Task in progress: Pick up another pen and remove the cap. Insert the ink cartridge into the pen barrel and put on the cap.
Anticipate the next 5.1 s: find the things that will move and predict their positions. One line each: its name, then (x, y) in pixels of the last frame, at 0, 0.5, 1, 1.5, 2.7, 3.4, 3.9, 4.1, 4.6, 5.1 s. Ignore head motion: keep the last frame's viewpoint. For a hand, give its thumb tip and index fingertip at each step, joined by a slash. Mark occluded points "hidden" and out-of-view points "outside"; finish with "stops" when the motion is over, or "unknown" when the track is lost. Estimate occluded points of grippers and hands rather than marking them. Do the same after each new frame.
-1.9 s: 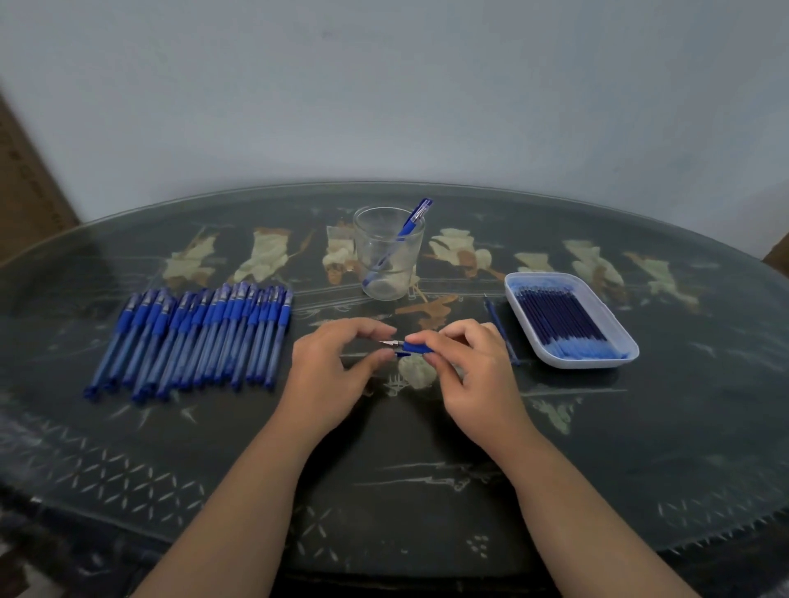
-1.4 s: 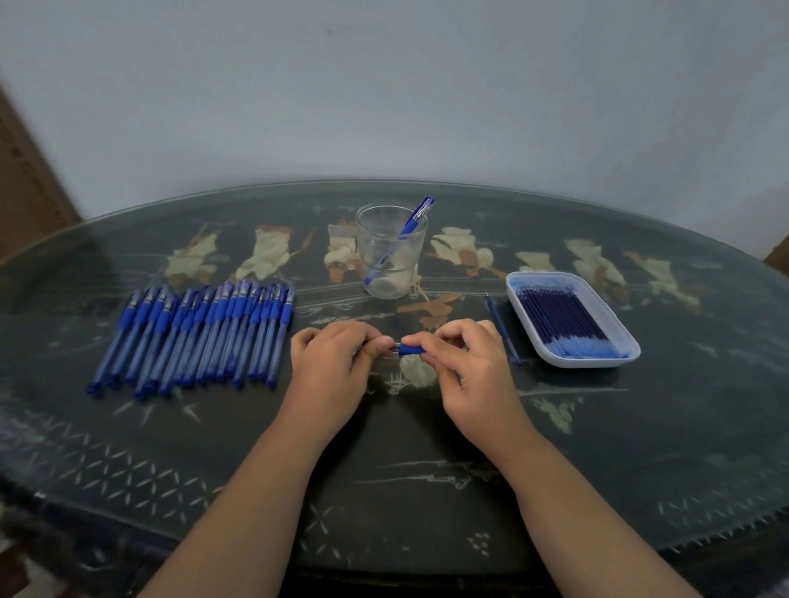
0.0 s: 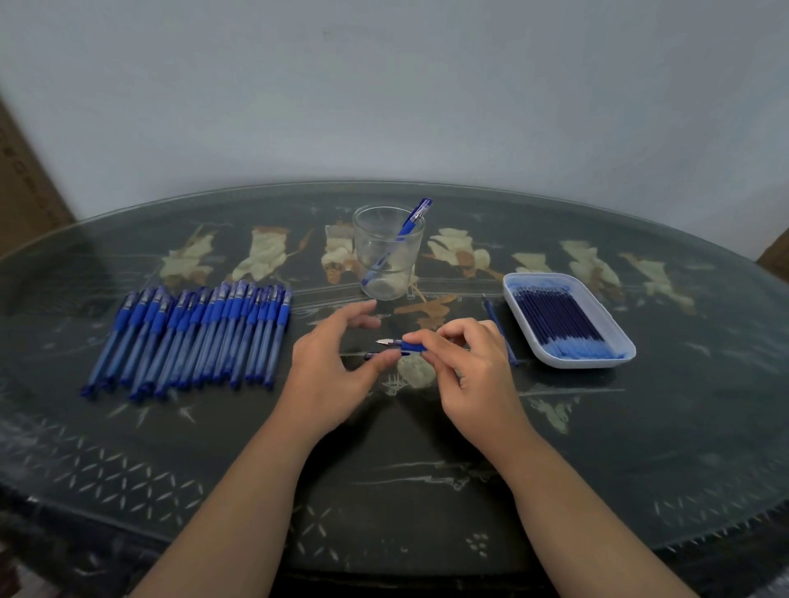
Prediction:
blue pen with clear barrel: (425, 348) (425, 348) (429, 346) (429, 345) (418, 337) (403, 337) (350, 311) (343, 302) (351, 298) (356, 300)
small silver pen tip cone: (387, 342) (386, 342) (364, 334) (353, 357) hidden hidden (359, 356) stops
pale blue ink refill: hidden hidden (389, 339) (389, 339) (449, 286) (471, 280) (489, 294) (485, 325) (493, 335) (494, 340)
left hand: (398, 356)/(382, 310) (386, 354)/(384, 329) (363, 345)/(365, 335) (359, 360)/(364, 332) (418, 361)/(413, 337) (401, 358)/(403, 334) (355, 327)/(348, 309) (347, 323)/(338, 303) (354, 317)/(345, 301) (360, 321)/(352, 304)
right hand: (438, 355)/(413, 334) (433, 353)/(412, 333) (439, 352)/(415, 332) (439, 352)/(416, 332) (439, 309)/(442, 288) (492, 271)/(508, 242) (502, 262)/(503, 238) (490, 301)/(484, 285) (480, 307)/(476, 295) (479, 310)/(479, 301)

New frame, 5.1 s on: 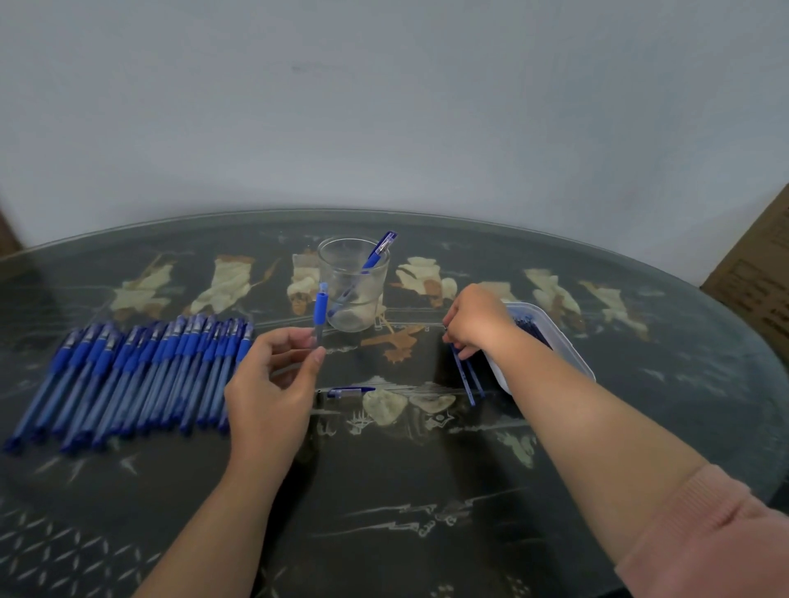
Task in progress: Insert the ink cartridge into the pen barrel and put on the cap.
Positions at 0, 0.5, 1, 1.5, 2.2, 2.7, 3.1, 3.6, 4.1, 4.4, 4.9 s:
blue pen with clear barrel: (318, 337) (319, 337) (316, 338) (322, 338) (328, 342) (338, 351) (336, 352) (326, 348) (296, 340) (297, 340) (310, 343)
small silver pen tip cone: (322, 391) (322, 391) (322, 391) (322, 391) (322, 391) (322, 391) (322, 391) (322, 391) (322, 391) (322, 390) (346, 293)
dark blue ink refill: hidden hidden hidden hidden (487, 309) (428, 265) (425, 270) (368, 288) hidden hidden hidden
left hand: (322, 358)/(313, 341) (321, 359)/(313, 342) (321, 359)/(312, 341) (325, 363)/(315, 342) (330, 366)/(325, 344) (327, 370)/(336, 348) (328, 370)/(337, 348) (320, 366)/(326, 344) (294, 358)/(295, 337) (293, 358)/(296, 335) (303, 362)/(311, 339)
right hand: (447, 340)/(446, 331) (457, 333)/(449, 317) (465, 329)/(449, 323) (492, 338)/(487, 340) (490, 304)/(486, 281) (439, 260)/(442, 246) (439, 264)/(441, 247) (370, 294)/(361, 283) (316, 396)/(316, 374) (316, 386)/(319, 379) (347, 288)/(342, 288)

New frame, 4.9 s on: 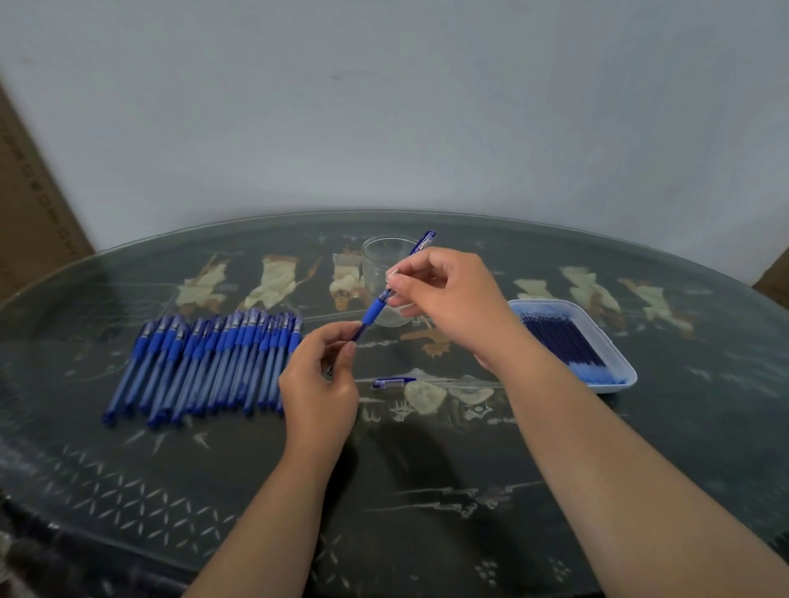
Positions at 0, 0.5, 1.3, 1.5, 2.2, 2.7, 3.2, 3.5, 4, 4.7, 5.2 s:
blue pen with clear barrel: (357, 334) (357, 334) (358, 335) (359, 336) (359, 337) (359, 338) (355, 332) (366, 335) (380, 343) stops
clear and blue pen cap: (393, 382) (393, 382) (393, 382) (393, 382) (393, 382) (393, 382) (393, 381) (431, 316) (437, 278) (416, 300) (411, 296)
small silver pen tip cone: (391, 289) (388, 285) (382, 284) (384, 282) (389, 287) (391, 286) (367, 278) (384, 282) (413, 300) hidden hidden
left hand: (351, 352)/(359, 331) (350, 351)/(358, 332) (353, 352)/(359, 331) (352, 352)/(359, 332) (353, 353)/(360, 335) (354, 353)/(361, 334) (352, 353)/(355, 318) (360, 356)/(367, 310) (369, 360)/(387, 321) (372, 367)/(390, 334) (374, 365)/(389, 332)
right hand: (393, 284)/(389, 283) (382, 290)/(385, 293) (371, 286)/(387, 289) (375, 286)/(373, 281) (370, 288)/(380, 295) (372, 293)/(394, 307) (384, 391)/(376, 360) (436, 316)/(437, 285) (442, 287)/(447, 262) (415, 313)/(414, 295) (410, 309)/(409, 287)

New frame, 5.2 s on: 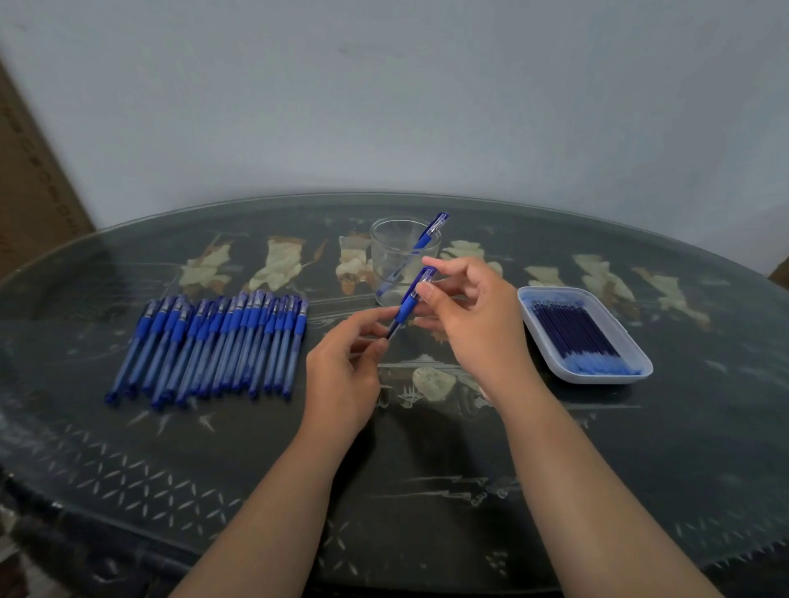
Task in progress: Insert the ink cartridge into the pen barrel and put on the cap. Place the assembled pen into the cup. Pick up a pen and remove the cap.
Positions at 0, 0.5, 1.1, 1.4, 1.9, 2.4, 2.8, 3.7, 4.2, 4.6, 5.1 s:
blue pen with clear barrel: (394, 327) (445, 189) (410, 259) stops
clear and blue pen cap: (423, 279) (478, 150) (435, 226) stops
blue pen with clear barrel: (296, 348) (296, 348) (296, 348) (296, 348) (296, 348) (294, 346) (321, 341) (475, 351) (461, 361) stops
clear and blue pen cap: (303, 308) (303, 308) (303, 308) (303, 308) (303, 308) (298, 309) (322, 303) (427, 345) (417, 352) stops
left hand: (382, 350)/(399, 315) (364, 328)/(366, 300) (363, 331)/(366, 300) (356, 327)/(359, 296) (215, 327)/(213, 300) (224, 330)/(223, 303) (229, 331)/(231, 304) (418, 362)/(427, 335) (418, 362)/(424, 351) (414, 360)/(422, 355) (413, 358)/(418, 356)
right hand: (422, 293)/(421, 270) (479, 160)/(486, 139) (440, 230)/(444, 213) (454, 248)/(461, 227) (313, 333)/(324, 324) (307, 336)/(306, 337) (328, 324)/(336, 318) (472, 358)/(443, 342) (450, 364)/(433, 345) (461, 367)/(436, 344) (467, 372)/(437, 345)

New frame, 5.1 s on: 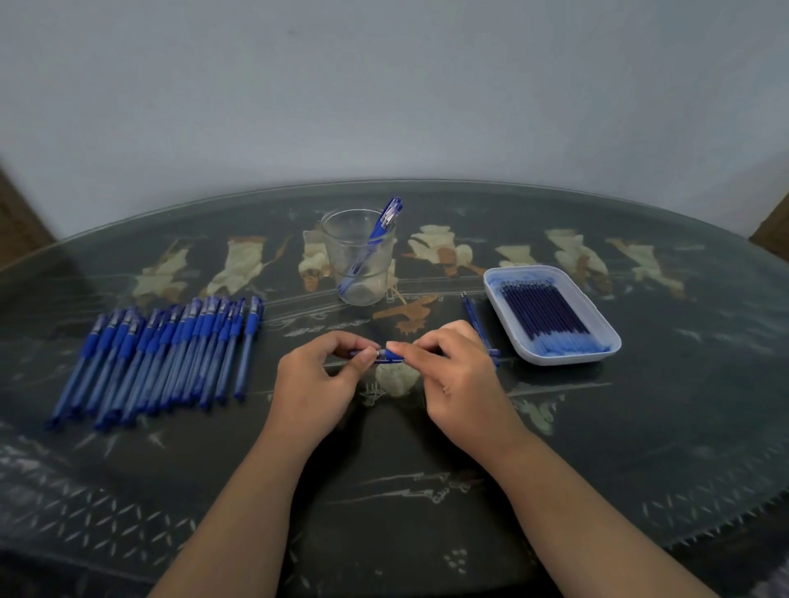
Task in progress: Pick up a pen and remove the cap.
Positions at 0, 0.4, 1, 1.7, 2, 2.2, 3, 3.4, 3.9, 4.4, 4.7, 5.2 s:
blue pen with clear barrel: (417, 355) (443, 339) (434, 343) (414, 355) (410, 351) (409, 351) (410, 350) (409, 351) (415, 348) (412, 349) (411, 348) (390, 342)
clear and blue pen cap: (365, 354) (351, 350) (344, 359) (335, 363) stops
small silver pen tip cone: hidden (403, 330) (387, 336) (377, 354) (374, 349) (374, 349) (371, 347) (371, 348) (332, 335) (314, 367) (314, 365) hidden
pale blue ink refill: hidden hidden hidden hidden hidden hidden hidden hidden (374, 344) (372, 345) (372, 343) (405, 275)
left hand: (371, 355)/(376, 353) (344, 338)/(354, 338) (346, 363)/(349, 355) (380, 363)/(379, 350) (375, 342)/(367, 350) (379, 354)/(367, 346) (378, 359)/(370, 332) (378, 358)/(375, 341) (328, 343)/(328, 334) (314, 364)/(314, 343) (319, 363)/(317, 341) (402, 381)/(386, 334)
right hand: (430, 364)/(396, 340) (453, 349)/(423, 321) (430, 348)/(412, 327) (411, 358)/(394, 341) (414, 356)/(394, 339) (416, 355)/(395, 339) (413, 354)/(395, 336) (414, 355)/(395, 337) (418, 351)/(401, 333) (416, 352)/(399, 332) (417, 351)/(403, 332) (400, 320)/(401, 292)

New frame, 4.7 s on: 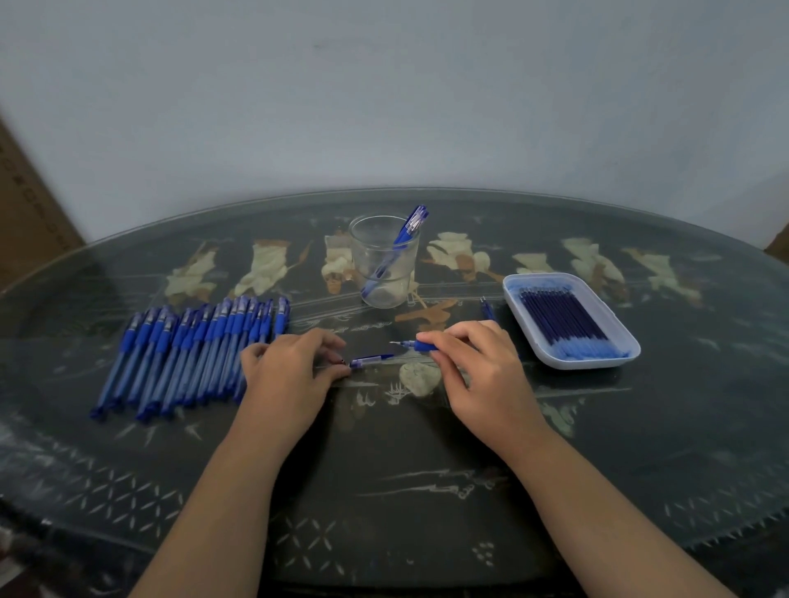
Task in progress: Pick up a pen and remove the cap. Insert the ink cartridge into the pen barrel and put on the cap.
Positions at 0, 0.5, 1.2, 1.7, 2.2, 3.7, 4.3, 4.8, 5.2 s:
blue pen with clear barrel: (440, 348) (427, 338) (416, 348) (355, 318) (357, 316) (362, 320) stops
pale blue ink refill: (398, 343) (435, 278) (464, 291) (492, 284) (475, 331) (486, 342) (492, 345) (492, 336) (492, 336)
left hand: (346, 361)/(345, 341) (431, 378)/(414, 334) (415, 370)/(422, 340) (361, 336)/(355, 310) (362, 340)/(355, 314) (366, 347)/(360, 318) stops
right hand: (441, 352)/(428, 333) (429, 320)/(431, 293) (469, 296)/(470, 277) (502, 250)/(496, 238) (473, 307)/(475, 289) (496, 316)/(481, 292) (498, 311)/(487, 287) (515, 296)/(505, 277) (551, 321)/(534, 328)

